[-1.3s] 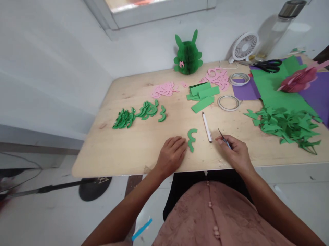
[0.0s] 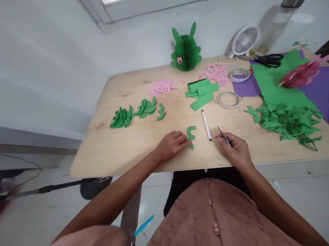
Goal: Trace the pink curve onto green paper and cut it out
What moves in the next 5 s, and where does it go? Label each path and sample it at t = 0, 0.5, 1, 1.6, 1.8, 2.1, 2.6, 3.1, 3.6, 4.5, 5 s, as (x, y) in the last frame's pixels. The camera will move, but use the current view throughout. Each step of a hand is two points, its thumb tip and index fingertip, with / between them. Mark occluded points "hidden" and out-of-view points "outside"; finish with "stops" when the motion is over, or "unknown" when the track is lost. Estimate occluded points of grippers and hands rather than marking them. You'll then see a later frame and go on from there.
green paper curve with pink template: (191, 137) (191, 137) (191, 137) (191, 137) (191, 137) (191, 137) (191, 137) (193, 140) (203, 145) (200, 149) (199, 147)
small blue-handled scissors: (225, 138) (224, 138) (224, 138) (224, 138) (224, 138) (224, 138) (224, 138) (224, 139) (221, 134) (210, 137) (210, 140)
left hand: (187, 145)/(191, 144) (187, 145)/(190, 144) (186, 146)/(190, 145) (187, 142)/(191, 138) (189, 143)/(192, 137) (188, 143)/(192, 138) (189, 130)/(190, 129) (190, 132)/(190, 132) (197, 137)/(192, 136) (194, 138)/(195, 134) (198, 142)/(198, 133)
right hand: (218, 139)/(215, 140) (218, 139)/(215, 140) (218, 139)/(215, 140) (217, 139)/(214, 141) (218, 139)/(214, 141) (218, 138)/(214, 141) (218, 139)/(215, 141) (218, 139)/(214, 140) (213, 136)/(211, 138) (197, 144)/(197, 141) (198, 143)/(198, 140)

